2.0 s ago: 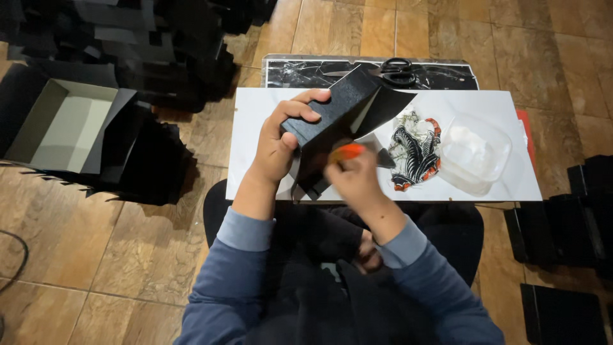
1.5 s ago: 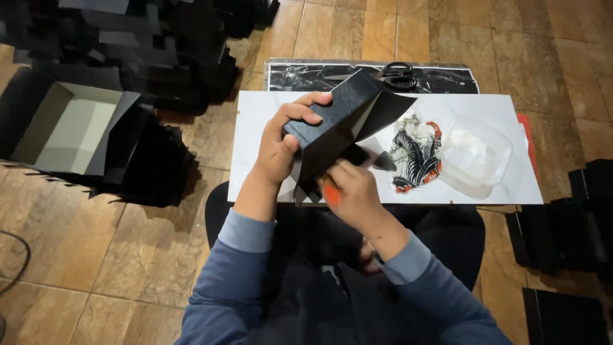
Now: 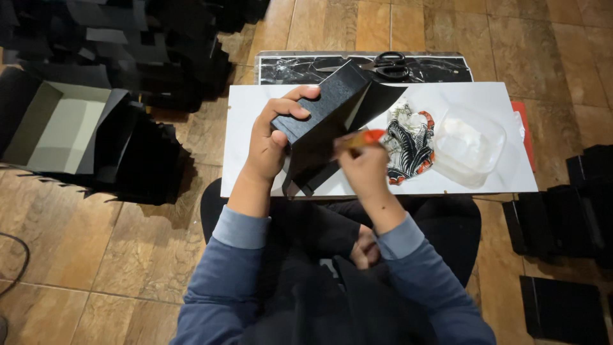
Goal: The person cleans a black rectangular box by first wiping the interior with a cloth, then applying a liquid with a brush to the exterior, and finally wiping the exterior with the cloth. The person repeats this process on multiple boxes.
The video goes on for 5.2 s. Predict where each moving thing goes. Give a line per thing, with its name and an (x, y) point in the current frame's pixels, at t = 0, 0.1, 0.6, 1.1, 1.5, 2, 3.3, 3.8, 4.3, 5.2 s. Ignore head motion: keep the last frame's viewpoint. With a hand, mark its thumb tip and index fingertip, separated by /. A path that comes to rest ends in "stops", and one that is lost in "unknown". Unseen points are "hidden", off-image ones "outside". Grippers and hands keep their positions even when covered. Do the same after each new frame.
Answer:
black rectangular box with paper flaps: (329, 127) (329, 126) (328, 126) (326, 125) (326, 126) (324, 127) (313, 128) (327, 136) stops
paintbrush with yellow and orange handle: (356, 141) (362, 153) (345, 157) (486, 131) (500, 131) (510, 109) (471, 122) stops
left hand: (280, 144)/(308, 119) (280, 143)/(308, 119) (280, 145)/(308, 121) (278, 139)/(305, 121) (277, 140)/(304, 121) (276, 139)/(304, 118) (248, 97)/(289, 100) (269, 131)/(303, 125) (268, 131)/(302, 122) (266, 130)/(301, 119)
right hand: (340, 154)/(342, 149) (345, 158)/(348, 159) (338, 154)/(343, 157) (482, 140)/(484, 125) (489, 137)/(488, 125) (504, 120)/(497, 110) (290, 183)/(289, 184) (290, 174)/(300, 180) (293, 186)/(295, 185) (290, 191)/(303, 175)

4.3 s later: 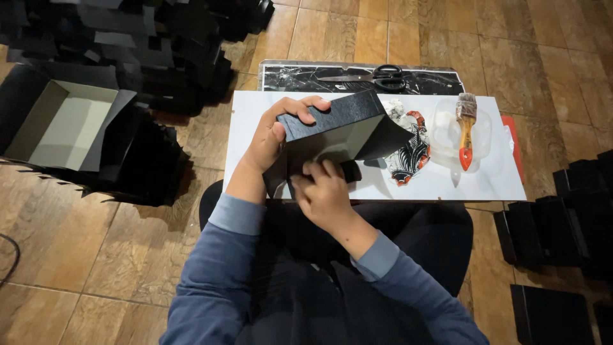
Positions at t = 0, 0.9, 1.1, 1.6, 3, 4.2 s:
black rectangular box with paper flaps: (333, 140) (332, 136) (332, 134) (321, 130) (332, 140) (331, 140)
paintbrush with yellow and orange handle: (466, 130) (466, 130) (466, 130) (466, 130) (466, 130) (484, 115)
left hand: (276, 132)/(308, 126) (274, 131)/(307, 123) (276, 130)/(307, 122) (261, 92)/(296, 96) (282, 135)/(312, 124) (283, 131)/(311, 124)
right hand: (294, 188)/(296, 187) (291, 194)/(304, 179) (296, 186)/(307, 182) (338, 173)/(356, 159) (344, 175)/(350, 171) (480, 118)/(477, 119)

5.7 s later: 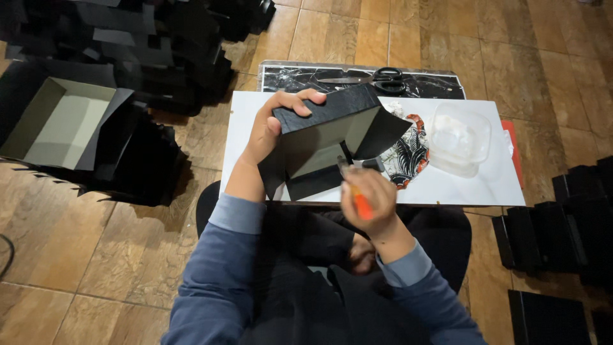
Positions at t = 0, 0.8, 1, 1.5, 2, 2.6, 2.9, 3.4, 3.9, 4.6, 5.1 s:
black rectangular box with paper flaps: (326, 140) (328, 138) (328, 138) (329, 138) (299, 117) (292, 136) stops
paintbrush with yellow and orange handle: (354, 190) (329, 173) (333, 182) (347, 190) (464, 124) (459, 131) stops
black, white and orange patterned cloth: (406, 153) (406, 153) (406, 153) (406, 153) (406, 153) (406, 153) (383, 143) (355, 163) (351, 171) (352, 177) (353, 161)
left hand: (270, 128)/(306, 119) (278, 135)/(310, 126) (276, 133)/(308, 127) (278, 136)/(311, 126) (238, 101)/(264, 90) (234, 127)/(235, 108) (353, 137)/(321, 128) (329, 139)/(317, 144) (332, 142)/(320, 141) stops
right hand: (343, 189)/(342, 180) (328, 184)/(327, 170) (330, 189)/(328, 181) (340, 194)/(344, 183) (465, 143)/(458, 122) (410, 123)/(413, 115) (400, 98)/(400, 101) (362, 110)/(357, 113) (336, 124)/(347, 138) (336, 135)/(347, 149) (338, 111)/(349, 125)

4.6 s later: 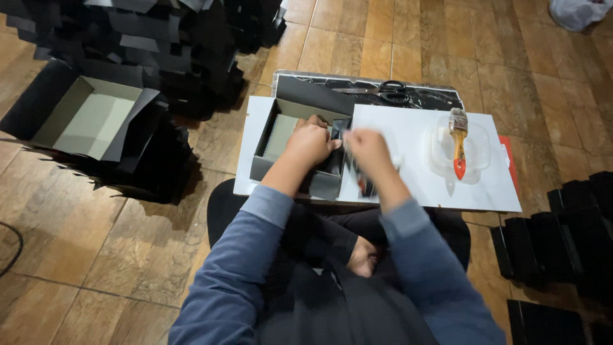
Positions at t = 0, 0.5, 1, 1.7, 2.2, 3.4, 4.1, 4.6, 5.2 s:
black, white and orange patterned cloth: (366, 175) (367, 160) (369, 172) (367, 196) (366, 196) (418, 185) (353, 190) (365, 173) (382, 153)
small gray triangular scraper: (386, 164) (386, 164) (386, 164) (386, 164) (386, 164) (372, 187) hidden hidden hidden
left hand: (343, 147)/(332, 146) (342, 149)/(332, 146) (343, 148)/(332, 146) (341, 148)/(330, 146) (342, 147)/(330, 146) (341, 150)/(328, 148) (334, 158)/(327, 154) stops
right hand: (346, 142)/(356, 155) (349, 120)/(359, 132) (348, 135)/(355, 148) (341, 173)/(350, 188) (342, 172)/(348, 187) (362, 212)/(366, 194) (331, 171)/(330, 164) (321, 185)/(322, 186) (355, 142)/(355, 147)

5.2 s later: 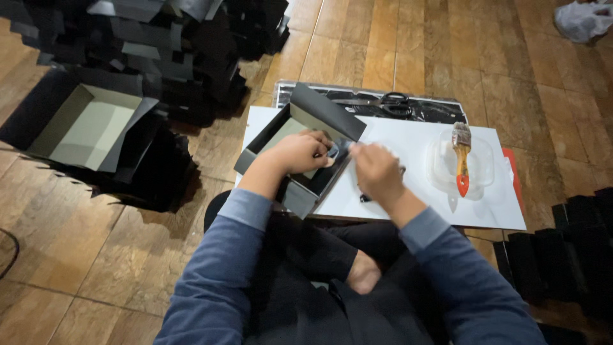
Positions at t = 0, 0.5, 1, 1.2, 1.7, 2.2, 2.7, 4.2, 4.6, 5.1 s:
black rectangular box with paper flaps: (302, 149) (302, 149) (303, 149) (303, 148) (302, 148) (302, 148) (300, 148) (295, 148) (299, 150) (316, 141)
black, white and orange patterned cloth: (381, 175) (382, 176) (371, 186) (390, 175) (395, 168) (362, 196) (384, 184) (340, 170) (347, 168) (344, 178)
left hand: (331, 168)/(324, 166) (332, 169)/(324, 166) (332, 169)/(323, 167) (331, 169)/(323, 167) (332, 168)/(322, 166) (332, 169)/(322, 167) (331, 172)/(320, 169) (326, 168)/(320, 167) (307, 148)/(306, 147) (250, 111)/(286, 107)
right hand: (355, 156)/(355, 161) (351, 156)/(353, 157) (351, 157)/(350, 159) (346, 161)/(344, 164) (352, 153)/(352, 153) (311, 206)/(309, 204) (380, 160)/(394, 133) (332, 180)/(323, 186) (324, 176)/(327, 188) (319, 198)/(314, 196)

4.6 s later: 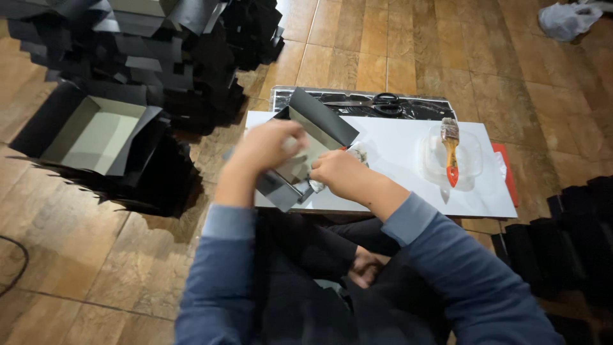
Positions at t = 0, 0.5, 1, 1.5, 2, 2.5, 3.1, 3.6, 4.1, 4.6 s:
black rectangular box with paper flaps: (295, 151) (309, 141) (318, 143) (322, 146) (321, 147) (319, 146) (318, 148) (318, 144) stops
black, white and orange patterned cloth: (341, 167) (339, 176) (330, 175) (330, 179) (327, 176) (333, 171) (350, 177) (352, 172) (354, 176) (342, 175)
left hand: (302, 149)/(302, 148) (247, 115)/(280, 110) (275, 150)/(303, 127) (279, 152)/(302, 132) (280, 152)/(303, 132) (271, 143)/(291, 129) (273, 144)/(293, 129) (271, 141)/(290, 126) (272, 146)/(290, 128) (276, 143)/(292, 125)
right hand: (320, 175)/(323, 186) (315, 196)/(311, 194) (298, 211)/(311, 203) (300, 214)/(310, 209) (288, 208)/(288, 191) (300, 202)/(305, 178) (314, 205)/(331, 197) (314, 192)/(334, 184) (322, 197)/(334, 195) (307, 200)/(321, 201)

